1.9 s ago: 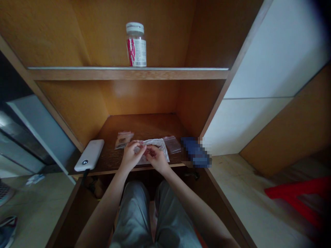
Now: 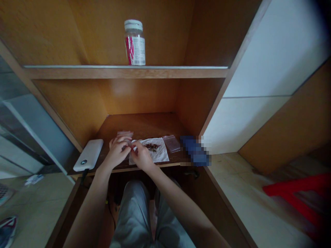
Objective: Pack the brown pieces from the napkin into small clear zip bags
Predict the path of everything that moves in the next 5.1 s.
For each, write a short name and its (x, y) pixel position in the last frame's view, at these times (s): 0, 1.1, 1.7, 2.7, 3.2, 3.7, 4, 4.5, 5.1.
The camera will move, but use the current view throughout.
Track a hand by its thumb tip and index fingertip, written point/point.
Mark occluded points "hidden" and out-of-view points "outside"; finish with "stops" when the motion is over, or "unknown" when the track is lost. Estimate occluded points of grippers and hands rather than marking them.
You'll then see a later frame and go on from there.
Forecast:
small clear zip bag: (131, 147) (140, 142) stops
left hand: (129, 147)/(131, 150) (145, 145)/(143, 135) (140, 145)/(140, 137) (143, 148)/(140, 139) stops
right hand: (133, 151)/(129, 148) (142, 142)/(142, 142) (147, 149)/(150, 147) (146, 137)/(145, 138) (148, 143)/(147, 144) (149, 143)/(149, 145) (145, 134)/(145, 134) (147, 139)/(145, 140) (147, 144)/(146, 144)

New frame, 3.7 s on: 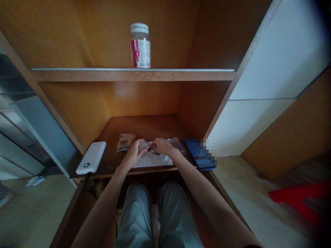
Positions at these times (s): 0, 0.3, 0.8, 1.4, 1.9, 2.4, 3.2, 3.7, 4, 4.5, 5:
right hand: (153, 146)/(153, 148) (150, 137)/(150, 137) (152, 142)/(149, 143) (152, 147)/(150, 147) (148, 139)/(148, 138) (152, 140)/(150, 142) (148, 150)/(147, 150) (149, 138)/(148, 138) (146, 140)/(145, 142) (152, 149)/(152, 150) (150, 143)/(151, 143)

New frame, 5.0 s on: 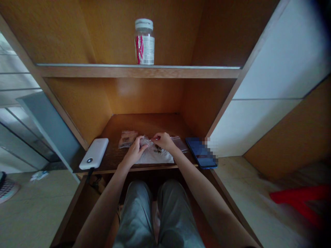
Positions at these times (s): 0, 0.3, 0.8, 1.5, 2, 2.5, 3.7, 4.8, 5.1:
small clear zip bag: (145, 143) (145, 143) (144, 140) (150, 141) (150, 143) (151, 146) (154, 140) (136, 139) (131, 138)
portion of small brown pieces: hidden hidden (141, 145) (148, 151) (148, 153) (150, 155) (154, 149) hidden hidden
left hand: (147, 146)/(144, 138) (147, 146)/(144, 138) (148, 146)/(142, 134) (146, 136)/(147, 137) (144, 137)/(149, 138) (149, 141)/(149, 141) (144, 138)/(144, 138) unknown
right hand: (152, 140)/(152, 140) (147, 138)/(147, 139) (149, 140)/(150, 142) (153, 136)/(153, 137) (154, 137)/(155, 141) (153, 139)/(153, 141) (157, 135)/(157, 138) (170, 141)/(172, 142) (172, 140)/(174, 142)

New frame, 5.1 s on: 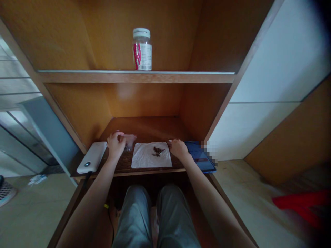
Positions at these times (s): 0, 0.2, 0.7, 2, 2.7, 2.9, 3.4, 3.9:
small clear zip bag: (170, 143) (173, 139) (146, 137) (147, 149) (147, 147) stops
left hand: (123, 137)/(124, 134) (125, 137)/(126, 134) (144, 137)/(142, 133) (146, 145)/(146, 147) (145, 140)/(146, 143) (145, 140)/(145, 143) (147, 137)/(147, 141) (151, 151)/(148, 137)
right hand: (171, 143)/(173, 145) (177, 141)/(176, 143) (153, 139)/(151, 139) (147, 151)/(148, 151) (147, 143)/(147, 143) (146, 141)/(146, 142) (149, 142)/(147, 140) (149, 145)/(146, 141)

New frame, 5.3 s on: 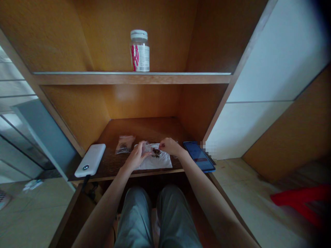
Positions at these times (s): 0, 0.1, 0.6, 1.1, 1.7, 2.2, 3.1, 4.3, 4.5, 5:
right hand: (161, 147)/(159, 149) (161, 149)/(160, 150) (155, 144)/(154, 143) (153, 148)/(154, 149) (152, 148)/(154, 147) (152, 142)/(150, 143) (147, 141)/(147, 142) (155, 149)/(153, 149) (155, 147)/(154, 147) (150, 138)/(151, 140)

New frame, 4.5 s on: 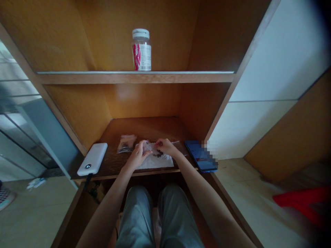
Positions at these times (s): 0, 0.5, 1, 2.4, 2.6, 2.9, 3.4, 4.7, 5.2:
small clear zip bag: (148, 147) (148, 147) (148, 147) (148, 142) (150, 146) (150, 148) (149, 148) (151, 153) (152, 153)
portion of small brown pieces: hidden hidden hidden (148, 150) (150, 153) (151, 155) (151, 155) (153, 159) (153, 159)
left hand: (151, 152)/(147, 142) (151, 152)/(148, 143) (151, 151)/(147, 143) (152, 141)/(151, 141) (150, 140)/(150, 140) (148, 140)/(149, 142) (145, 139)/(147, 142) (151, 145)/(151, 146) (151, 146)/(150, 147)
right hand: (156, 146)/(155, 146) (152, 137)/(153, 139) (148, 141)/(149, 142) (155, 136)/(154, 136) (153, 139)/(154, 141) (154, 140)/(156, 143) (155, 139)/(156, 144) (152, 145)/(153, 146) (151, 146)/(151, 146)

